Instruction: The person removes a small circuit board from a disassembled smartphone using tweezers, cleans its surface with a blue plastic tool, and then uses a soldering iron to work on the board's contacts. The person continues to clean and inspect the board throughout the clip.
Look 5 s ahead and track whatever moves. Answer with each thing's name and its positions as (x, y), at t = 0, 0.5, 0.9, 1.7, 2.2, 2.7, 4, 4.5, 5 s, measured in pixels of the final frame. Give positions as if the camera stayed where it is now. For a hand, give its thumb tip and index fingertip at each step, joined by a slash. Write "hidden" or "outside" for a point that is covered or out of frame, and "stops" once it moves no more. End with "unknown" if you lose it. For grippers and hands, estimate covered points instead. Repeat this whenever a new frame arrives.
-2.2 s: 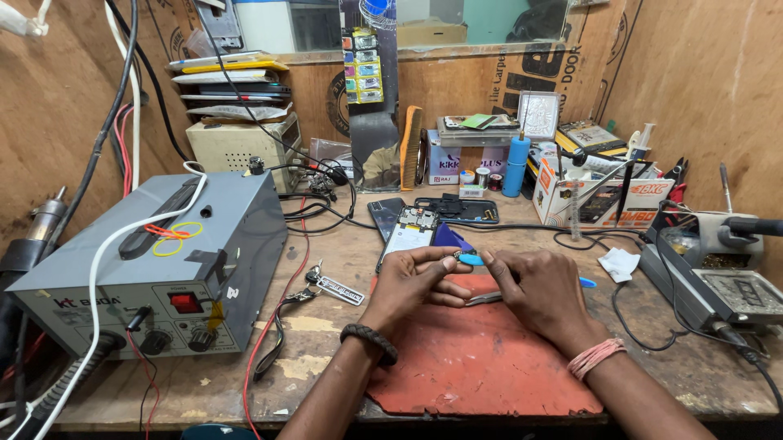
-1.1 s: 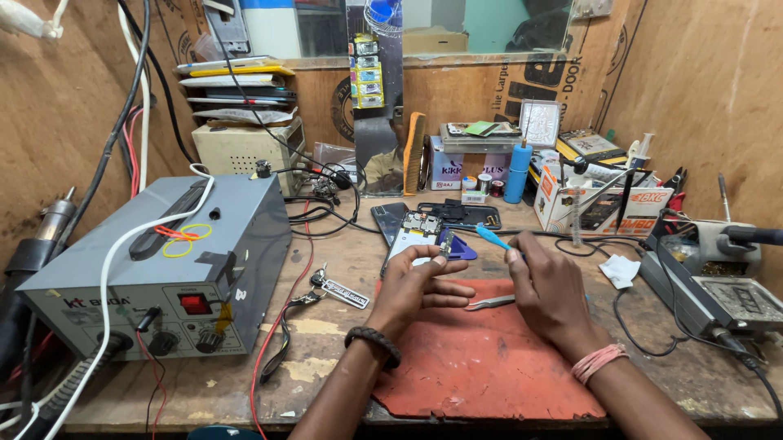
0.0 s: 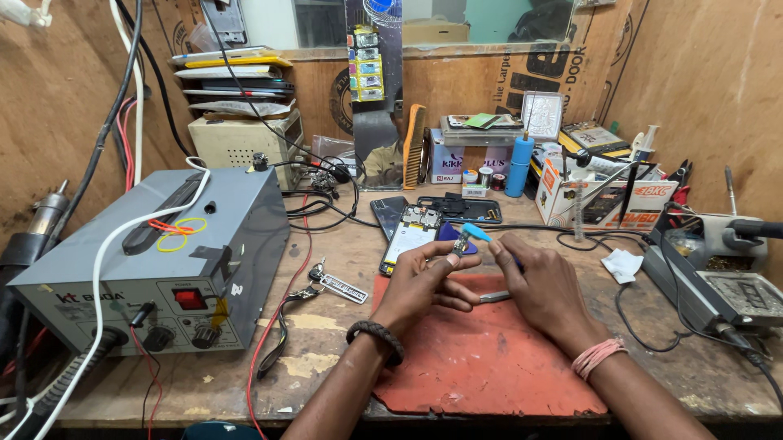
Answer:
blue toothbrush: (517, 259) (524, 251) (513, 260) (515, 258) (517, 257) (510, 261) (512, 268) stops
left hand: (453, 256)/(460, 243) (444, 248)/(458, 250) (450, 251)/(464, 248) (446, 248)/(461, 249) (449, 250)/(463, 251) (451, 256)/(460, 255) (447, 258)/(463, 258) (451, 260)/(465, 262) (451, 261)/(467, 263)
right hand: (496, 249)/(504, 258) (504, 242)/(510, 252) (492, 252)/(502, 260) (494, 253)/(503, 263) (496, 251)/(505, 258) (489, 254)/(497, 260) (491, 257)/(500, 265) (485, 263)/(488, 263) (486, 260)/(496, 268)

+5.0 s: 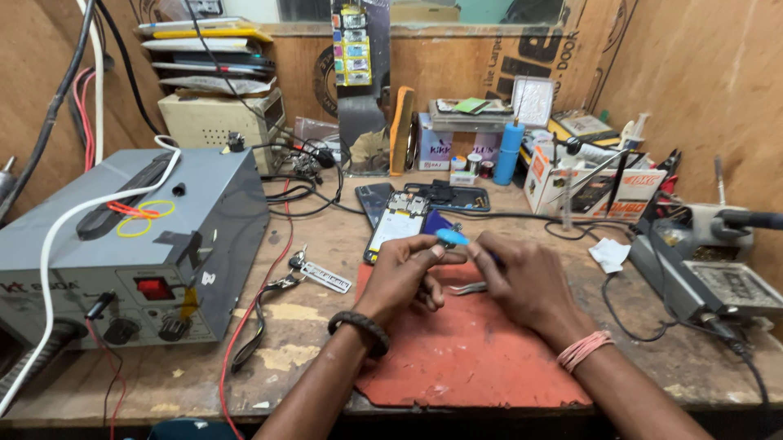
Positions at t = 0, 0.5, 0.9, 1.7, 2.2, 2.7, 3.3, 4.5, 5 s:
blue toothbrush: (497, 257) (491, 257) (493, 260) (500, 252) (501, 255) (505, 255) (501, 256) (510, 251) (511, 249)
left hand: (438, 249)/(454, 252) (438, 249)/(452, 252) (436, 248)/(452, 247) (434, 246)/(445, 241) (436, 245)/(449, 243) (436, 242)/(451, 247) (435, 243)/(452, 248) (431, 242)/(446, 244) (431, 242)/(443, 239)

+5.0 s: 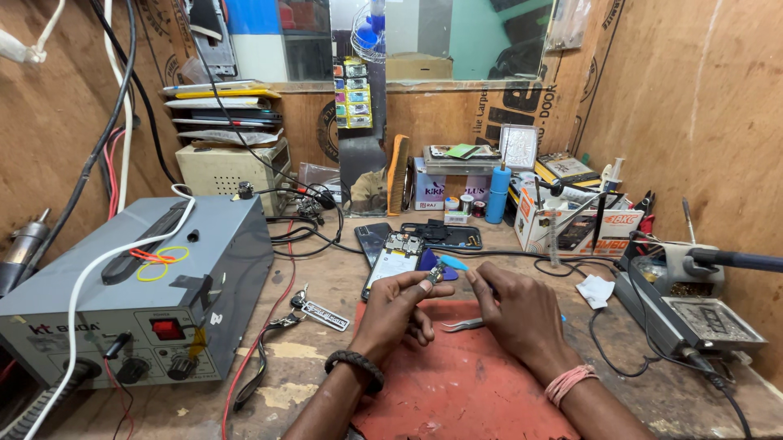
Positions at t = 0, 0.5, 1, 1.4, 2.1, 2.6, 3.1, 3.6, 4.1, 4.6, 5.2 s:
small circuit board: (434, 274) (436, 273) (439, 272) (436, 274) (439, 278) (441, 279) (439, 281) (447, 278) (432, 275) (455, 313) (449, 313)
blue toothbrush: (499, 288) (500, 289) (511, 281) (511, 287) (503, 291) (503, 291) (496, 293) (534, 292) (532, 302) stops
curved metal tweezers: (481, 321) (481, 321) (481, 321) (481, 321) (481, 321) (481, 321) (481, 321) (481, 321) (485, 318) (497, 296) (494, 298)
left hand: (425, 283)/(436, 279) (425, 280)/(440, 279) (427, 281)/(437, 278) (422, 282)/(435, 288) (429, 285)/(439, 280) (431, 285)/(436, 277) (429, 284)/(438, 278) (430, 284)/(440, 287) (423, 285)/(425, 271) (441, 310)/(439, 310) (437, 312)/(429, 311)
right hand: (472, 277)/(481, 288) (473, 278)/(483, 286) (489, 265)/(498, 271) (483, 277)/(493, 278) (471, 280)/(488, 296) (468, 280)/(487, 295) (461, 288)/(478, 296) (508, 280)/(515, 269) (474, 327)/(479, 313) (483, 295)/(478, 291) (475, 299)/(478, 294)

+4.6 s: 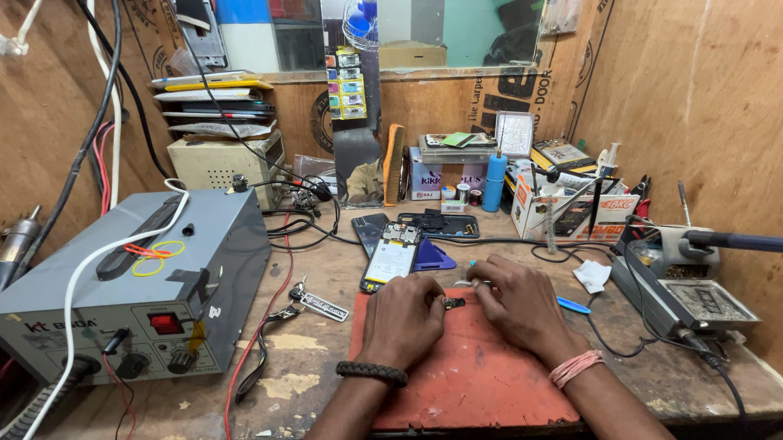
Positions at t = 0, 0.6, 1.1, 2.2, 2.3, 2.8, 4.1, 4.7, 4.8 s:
curved metal tweezers: (493, 284) (490, 286) (486, 295) (487, 298) (487, 298) (488, 298) (483, 297) (494, 288) (500, 287)
right hand: (479, 283)/(474, 279) (471, 288)/(474, 283) (466, 302)/(467, 293) (469, 305)/(466, 296) (468, 305)/(467, 297) (468, 305)/(467, 297) (463, 304)/(458, 295) (472, 294)/(472, 284) (479, 291)/(485, 283)

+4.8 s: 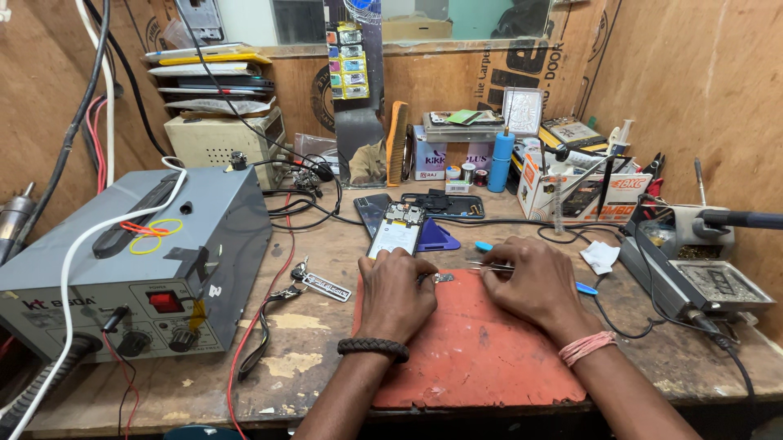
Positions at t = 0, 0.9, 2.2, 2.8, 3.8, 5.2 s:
curved metal tweezers: (507, 268) (510, 285) (510, 285) hidden hidden hidden
soldering iron with dark blue handle: (728, 218) (731, 220) hidden (526, 272) stops
right hand: (484, 271)/(490, 263) (763, 207)/(737, 237) unknown

